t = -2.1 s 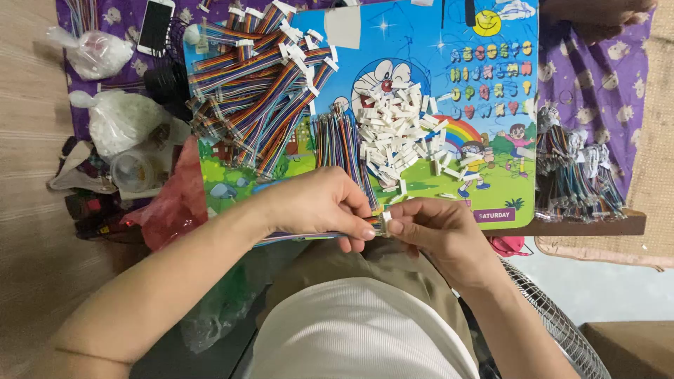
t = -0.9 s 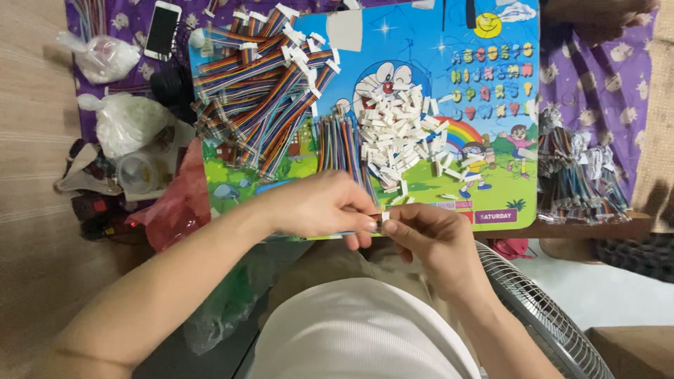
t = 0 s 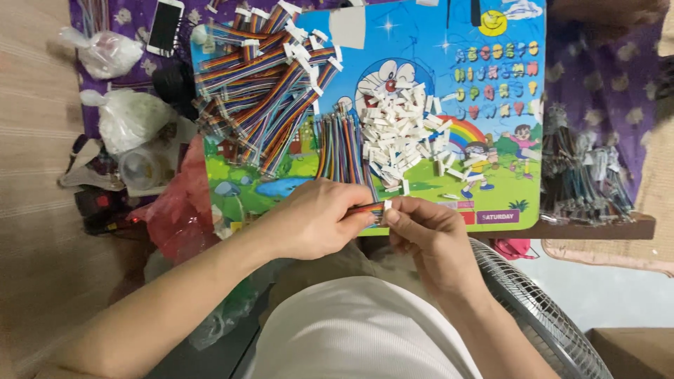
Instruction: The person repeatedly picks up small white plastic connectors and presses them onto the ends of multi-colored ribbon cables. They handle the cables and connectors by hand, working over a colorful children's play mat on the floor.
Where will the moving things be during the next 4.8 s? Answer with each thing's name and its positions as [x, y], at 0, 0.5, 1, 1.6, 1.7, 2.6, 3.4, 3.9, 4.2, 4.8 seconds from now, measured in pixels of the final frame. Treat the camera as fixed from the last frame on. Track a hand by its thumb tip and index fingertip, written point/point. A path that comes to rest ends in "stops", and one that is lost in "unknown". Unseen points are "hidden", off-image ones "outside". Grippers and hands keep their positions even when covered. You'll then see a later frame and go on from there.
rainbow ribbon cable: [321, 214] [324, 200] [322, 197] [285, 131] stops
small white plastic connector: [388, 212] [395, 204] [389, 203] [321, 104] stops
rainbow ribbon cable: hidden hidden hidden hidden hidden [336, 164] [341, 211] [353, 230] [360, 229] [332, 229]
left hand: [366, 213]/[349, 227] [377, 216]/[372, 208] [378, 212]/[364, 219] [325, 183]/[313, 176] [332, 185]/[319, 184] [338, 180]/[335, 177] [379, 171]/[377, 186] [398, 206]/[401, 205] [405, 209]/[405, 210] [386, 218]/[386, 230]
right hand: [385, 213]/[385, 210] [399, 204]/[397, 204] [394, 206]/[388, 204] [395, 197]/[387, 202] [380, 204]/[375, 211] [339, 210]/[334, 212] [369, 217]/[366, 231] [400, 173]/[395, 215] [396, 178]/[389, 198] [410, 203]/[403, 159]

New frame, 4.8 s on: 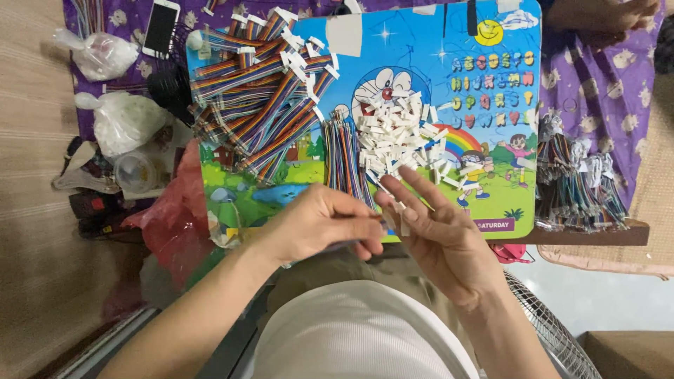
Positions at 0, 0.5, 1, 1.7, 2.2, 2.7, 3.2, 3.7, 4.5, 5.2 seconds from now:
small white plastic connector: [400, 210] [386, 233] [395, 232] [392, 233] [393, 233] [389, 233] [391, 231] [387, 229] stops
left hand: [382, 231]/[382, 243] [382, 248]/[380, 257] [383, 246]/[381, 248] [377, 246]/[375, 248] [377, 244]/[375, 248] [375, 243]/[375, 247] [374, 243]/[376, 248] [372, 239]/[374, 247] [376, 237]/[376, 250] [364, 247]/[354, 255]
right hand: [406, 216]/[400, 170] [391, 236]/[383, 224] [409, 237]/[397, 228] [401, 239]/[391, 228] [402, 239]/[394, 226] [395, 240]/[391, 228] [394, 236]/[389, 228] [388, 232]/[385, 230] stops

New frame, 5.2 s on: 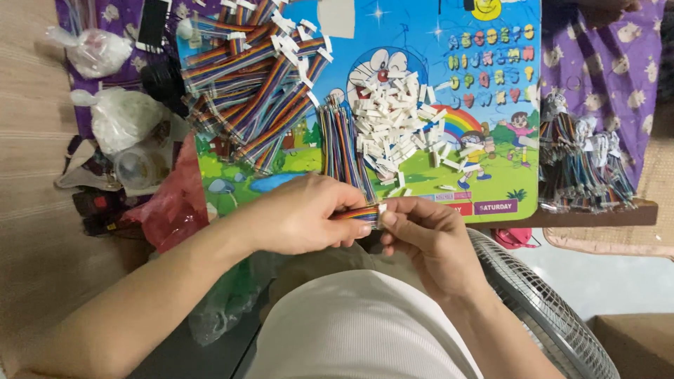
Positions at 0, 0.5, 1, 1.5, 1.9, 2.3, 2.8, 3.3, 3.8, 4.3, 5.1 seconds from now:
rainbow ribbon cable: [318, 218] [321, 220] [323, 227] [319, 235] [276, 127] [285, 122] stops
small white plastic connector: [381, 215] [386, 214] [389, 216] [381, 222] [309, 94] [321, 96] stops
rainbow ribbon cable: hidden hidden hidden hidden hidden hidden [337, 158] [339, 166] [329, 170] [317, 221] [318, 212]
left hand: [359, 229]/[349, 238] [370, 193]/[381, 194] [361, 217]/[356, 228] [364, 219]/[358, 231] [294, 106]/[295, 108] [338, 186]/[318, 177] [354, 191]/[340, 197] [352, 200]/[347, 208] [334, 135]/[344, 155] [362, 201]/[356, 210] [352, 208]/[356, 212]
right hand: [384, 215]/[381, 212] [391, 212]/[386, 212] [390, 218]/[387, 213] [383, 226]/[381, 220] [409, 195]/[397, 196] [414, 205]/[401, 207] [342, 207]/[331, 222] [338, 216]/[343, 236] [332, 227]/[332, 242] [376, 182]/[356, 197] [367, 194]/[357, 197]

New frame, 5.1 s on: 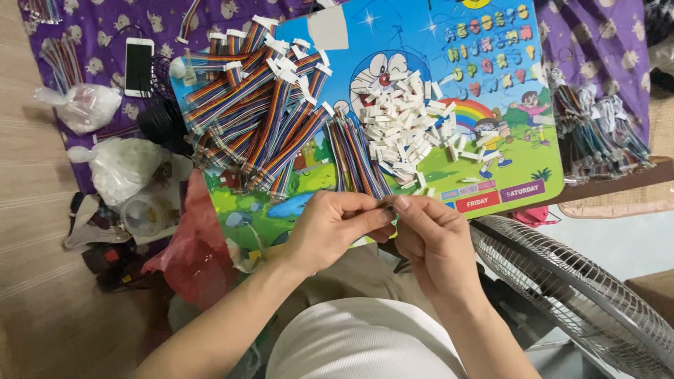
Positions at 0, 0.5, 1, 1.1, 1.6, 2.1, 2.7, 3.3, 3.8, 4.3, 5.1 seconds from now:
rainbow ribbon cable: [353, 226] [353, 237] [335, 242] [333, 244] [325, 255] [319, 252] [312, 257] [312, 257] [310, 249] [307, 242] [320, 234]
small white plastic connector: hidden hidden [396, 228] [394, 226] [392, 237] [386, 241] [376, 244] [376, 246] [375, 236] [369, 233] [380, 224]
left hand: [389, 216]/[393, 220] [383, 216]/[387, 221] [384, 240]/[391, 239] [383, 244]/[389, 241] [378, 251]/[370, 264] [373, 251]/[363, 263] [360, 256]/[347, 269] [353, 262]/[356, 263] [353, 248]/[360, 259] [349, 239]/[351, 253] [354, 213]/[354, 224]
right hand: [401, 200]/[390, 204] [401, 201]/[387, 208] [394, 237]/[398, 185] [394, 232]/[388, 201] [398, 243]/[389, 234] [394, 247]/[386, 236] [384, 252]/[375, 241] [380, 254]/[375, 247] [374, 242]/[374, 235] [362, 242]/[362, 239] [383, 229]/[383, 225]

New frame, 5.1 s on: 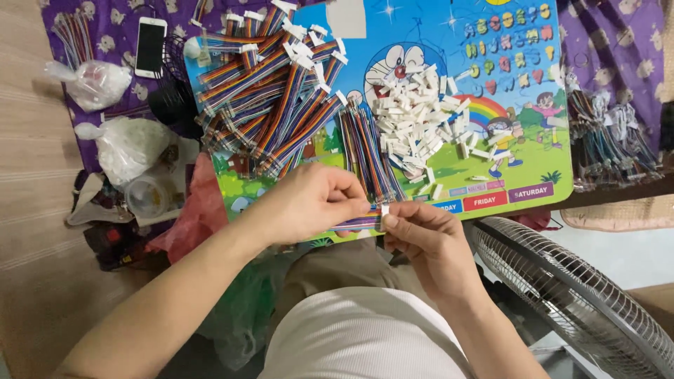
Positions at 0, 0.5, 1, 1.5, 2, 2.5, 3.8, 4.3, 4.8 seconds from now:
rainbow ribbon cable: [323, 222] [312, 197] [259, 112] stops
small white plastic connector: [384, 216] [371, 186] [299, 80] stops
handful of white plastic connectors: hidden hidden [430, 109] [443, 91] [466, 105] [467, 100] hidden [434, 220] [435, 221]
rainbow ribbon cable: hidden hidden hidden hidden hidden [364, 154] [370, 173] [365, 244] [362, 238]
left hand: [361, 201]/[360, 212] [351, 186]/[358, 194] [343, 166]/[346, 157] [384, 211]/[389, 183] [379, 199]/[387, 179] [381, 201]/[375, 191] [370, 124]/[385, 126] [412, 220]/[410, 220] [410, 216]/[406, 224]
right hand: [388, 220]/[388, 215] [384, 204]/[384, 199] [401, 118]/[411, 107] [432, 61]/[426, 68] [490, 83]/[479, 73] [496, 55]/[474, 66] [384, 237]/[384, 245] [410, 179]/[403, 201] [423, 185]/[418, 218]

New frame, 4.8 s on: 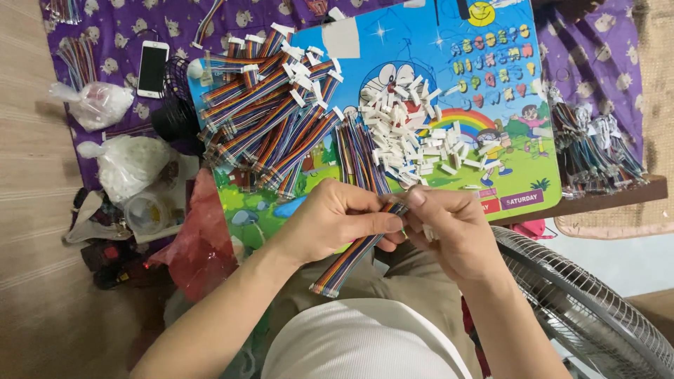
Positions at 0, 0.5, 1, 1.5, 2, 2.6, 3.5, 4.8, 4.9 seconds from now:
handful of white plastic connectors: [428, 230] [427, 231] [423, 225] [410, 227] [413, 208] [421, 220] [427, 216] [430, 224] [428, 226]
rainbow ribbon cable: [358, 247] [359, 248] [358, 231] [346, 244] [338, 234] [335, 232] [325, 226] [335, 230] [335, 230]
left hand: [403, 225]/[400, 233] [403, 224]/[402, 227] [390, 204]/[393, 212] [391, 235]/[390, 239] [383, 220]/[383, 225] [388, 223]/[387, 228] [376, 226]/[372, 232] [384, 229]/[385, 238] [384, 233]/[386, 240]
right hand: [415, 196]/[411, 228] [407, 197]/[403, 228] [420, 176]/[384, 192] [395, 219]/[384, 197] [385, 226]/[388, 200] [393, 223]/[392, 222] [401, 224]/[395, 211] [394, 225]/[395, 220] [391, 227]/[393, 219]

